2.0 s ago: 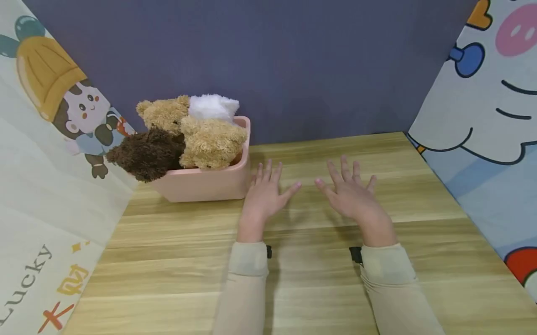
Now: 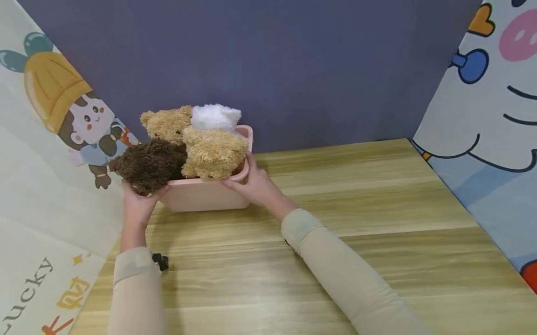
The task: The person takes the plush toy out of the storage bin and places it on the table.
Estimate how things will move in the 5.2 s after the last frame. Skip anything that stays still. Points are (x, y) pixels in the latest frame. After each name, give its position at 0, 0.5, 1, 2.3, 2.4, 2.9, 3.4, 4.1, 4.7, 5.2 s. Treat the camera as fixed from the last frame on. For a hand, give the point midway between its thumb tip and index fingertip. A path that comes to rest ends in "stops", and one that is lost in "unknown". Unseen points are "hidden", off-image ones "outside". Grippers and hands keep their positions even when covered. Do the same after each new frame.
pink plastic storage bin: (205, 184) (204, 184) (211, 184) (218, 183) (216, 183) (209, 182) stops
tan teddy bear: (214, 155) (214, 155) (214, 155) (214, 155) (214, 155) (214, 155) (200, 156) (200, 144) (226, 106) (290, 91)
left hand: (148, 176) (144, 178) (152, 179) (166, 177) (164, 177) stops
right hand: (237, 162) (237, 162) (246, 163) (259, 157) (255, 157) (239, 146) (222, 145) (232, 122) (278, 68) (329, 52)

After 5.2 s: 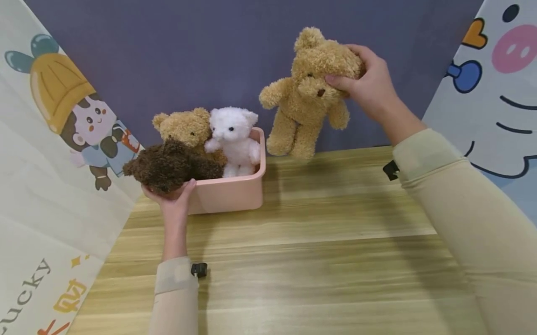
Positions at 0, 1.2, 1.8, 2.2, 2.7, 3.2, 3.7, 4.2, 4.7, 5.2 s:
tan teddy bear: (309, 94) (306, 145) (304, 142) (306, 139) (303, 137) (304, 131) stops
dark brown teddy bear: (169, 167) (169, 167) (169, 167) (169, 167) (169, 167) (169, 167) (169, 167) (169, 167) (159, 171) (160, 171)
right hand: (336, 60) (319, 127) (315, 124) (320, 116) (309, 110) (277, 95) (217, 104) (159, 144) (147, 163) (153, 163)

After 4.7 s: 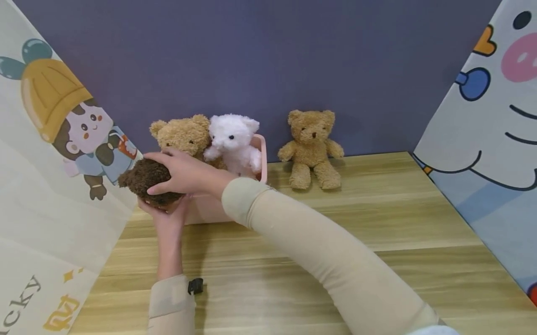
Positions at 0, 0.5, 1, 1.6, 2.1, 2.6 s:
dark brown teddy bear: (155, 181) (157, 181) (158, 180) (165, 174) (182, 161) (204, 130)
left hand: (161, 191) (162, 191) (163, 190) (165, 190) (162, 189) (158, 180)
right hand: (143, 172) (149, 173) (153, 169) (160, 159) (171, 139) (199, 93)

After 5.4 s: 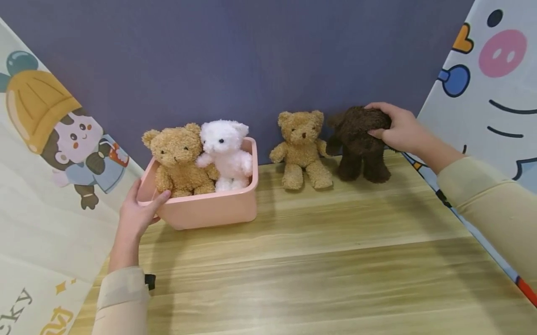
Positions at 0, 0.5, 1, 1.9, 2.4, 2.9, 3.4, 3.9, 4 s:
right hand: (372, 116) (371, 126) (379, 126) (379, 125) (375, 109) (376, 109) (374, 95) (331, 75) (319, 75)

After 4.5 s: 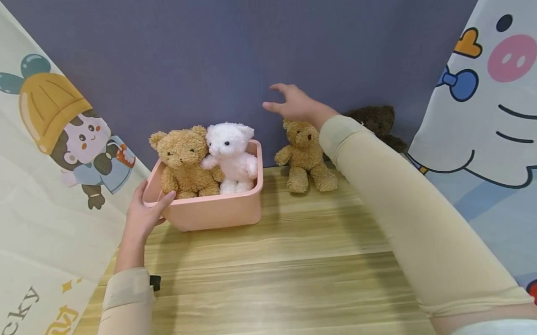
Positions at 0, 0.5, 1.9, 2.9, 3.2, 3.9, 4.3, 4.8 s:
white plush toy: (232, 157) (232, 157) (230, 165) (229, 165) (232, 159) (239, 139) (253, 126) (275, 116)
right hand: (269, 92) (232, 114) (221, 147) (221, 142) (223, 133) (234, 99) (264, 80) (299, 69)

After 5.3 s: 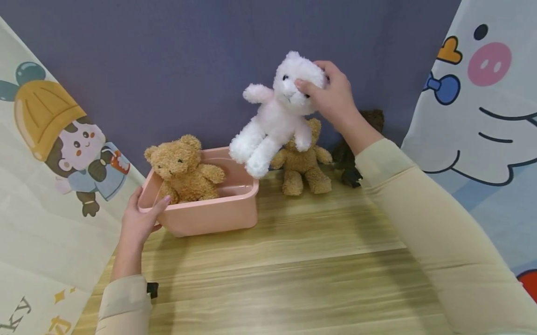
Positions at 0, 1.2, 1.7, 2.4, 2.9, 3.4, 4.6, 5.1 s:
white plush toy: (281, 114) (316, 149) (322, 172) (317, 193) (311, 195) stops
right hand: (306, 68) (335, 110) (330, 140) (330, 165) (314, 173) (306, 160) (309, 149) (304, 141)

